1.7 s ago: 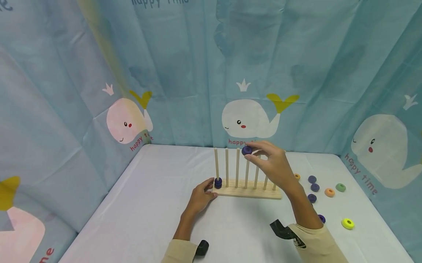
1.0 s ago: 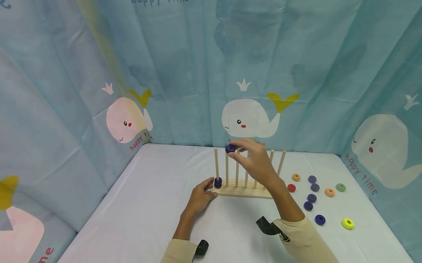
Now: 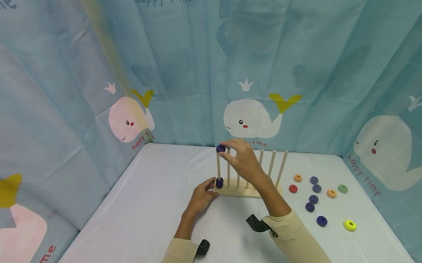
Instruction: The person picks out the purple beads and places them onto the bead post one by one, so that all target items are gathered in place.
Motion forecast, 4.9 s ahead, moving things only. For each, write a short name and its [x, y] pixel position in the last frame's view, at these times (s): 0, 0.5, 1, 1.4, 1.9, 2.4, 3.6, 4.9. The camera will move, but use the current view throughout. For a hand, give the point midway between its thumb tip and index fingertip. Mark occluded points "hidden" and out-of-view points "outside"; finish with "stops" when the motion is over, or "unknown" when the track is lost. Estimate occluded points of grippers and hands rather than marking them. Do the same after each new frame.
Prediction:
purple bead: [221, 148] [219, 147] [217, 157] [219, 178] stops
right hand: [215, 150] [214, 147] [213, 148] [216, 147] [228, 149] [246, 154] [295, 170] [315, 185]

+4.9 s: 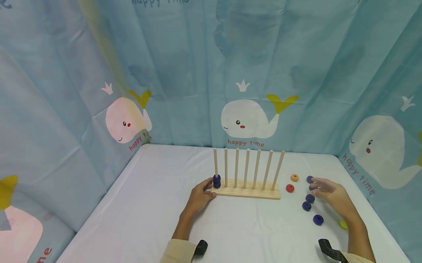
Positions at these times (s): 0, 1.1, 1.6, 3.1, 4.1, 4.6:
purple bead: [310, 198] [310, 198] [309, 196] [300, 177] [277, 165] [259, 160]
right hand: [311, 185] [307, 195] [307, 195] [297, 178] [273, 166] [255, 162]

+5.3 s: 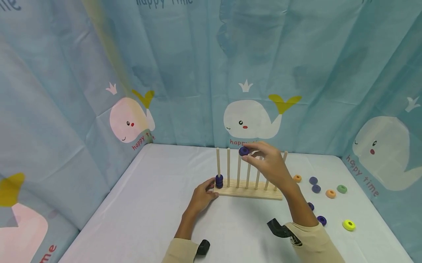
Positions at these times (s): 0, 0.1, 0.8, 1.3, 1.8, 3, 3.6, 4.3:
purple bead: [244, 151] [242, 151] [227, 150] [222, 148] [221, 148] [219, 174] stops
right hand: [239, 153] [237, 153] [222, 151] [217, 150] [215, 149] [215, 149] [226, 152] [248, 159]

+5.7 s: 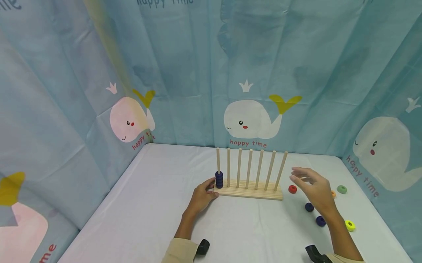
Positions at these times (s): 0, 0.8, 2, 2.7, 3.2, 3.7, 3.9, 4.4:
purple bead: [309, 207] [309, 207] [309, 207] [309, 204] [309, 203] [308, 196] [307, 193] [303, 185]
right hand: [291, 175] [300, 182] [304, 201] [305, 201] [305, 203] [304, 197] [304, 193] [301, 186]

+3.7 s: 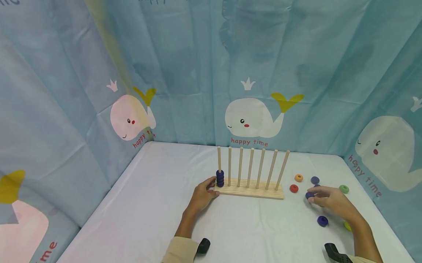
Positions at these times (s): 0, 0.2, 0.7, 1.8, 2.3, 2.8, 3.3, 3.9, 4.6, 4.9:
purple bead: [310, 196] [309, 193] [306, 185] [292, 174] [272, 166] [255, 156] [245, 151] [232, 147] [222, 147] [220, 146]
right hand: [306, 196] [305, 193] [303, 185] [288, 176] [270, 169] [252, 159] [241, 153] [227, 149] [217, 148] [215, 148]

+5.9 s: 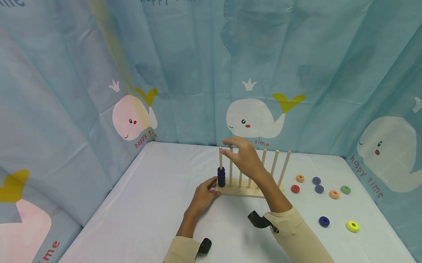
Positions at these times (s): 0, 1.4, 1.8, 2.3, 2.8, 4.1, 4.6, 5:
purple bead: [324, 221] [324, 221] [324, 221] [324, 221] [324, 221] [325, 221] [323, 219] [319, 212]
right hand: [217, 147] [259, 161] [273, 174] [291, 187] [307, 198] [317, 219] [319, 220] [315, 213]

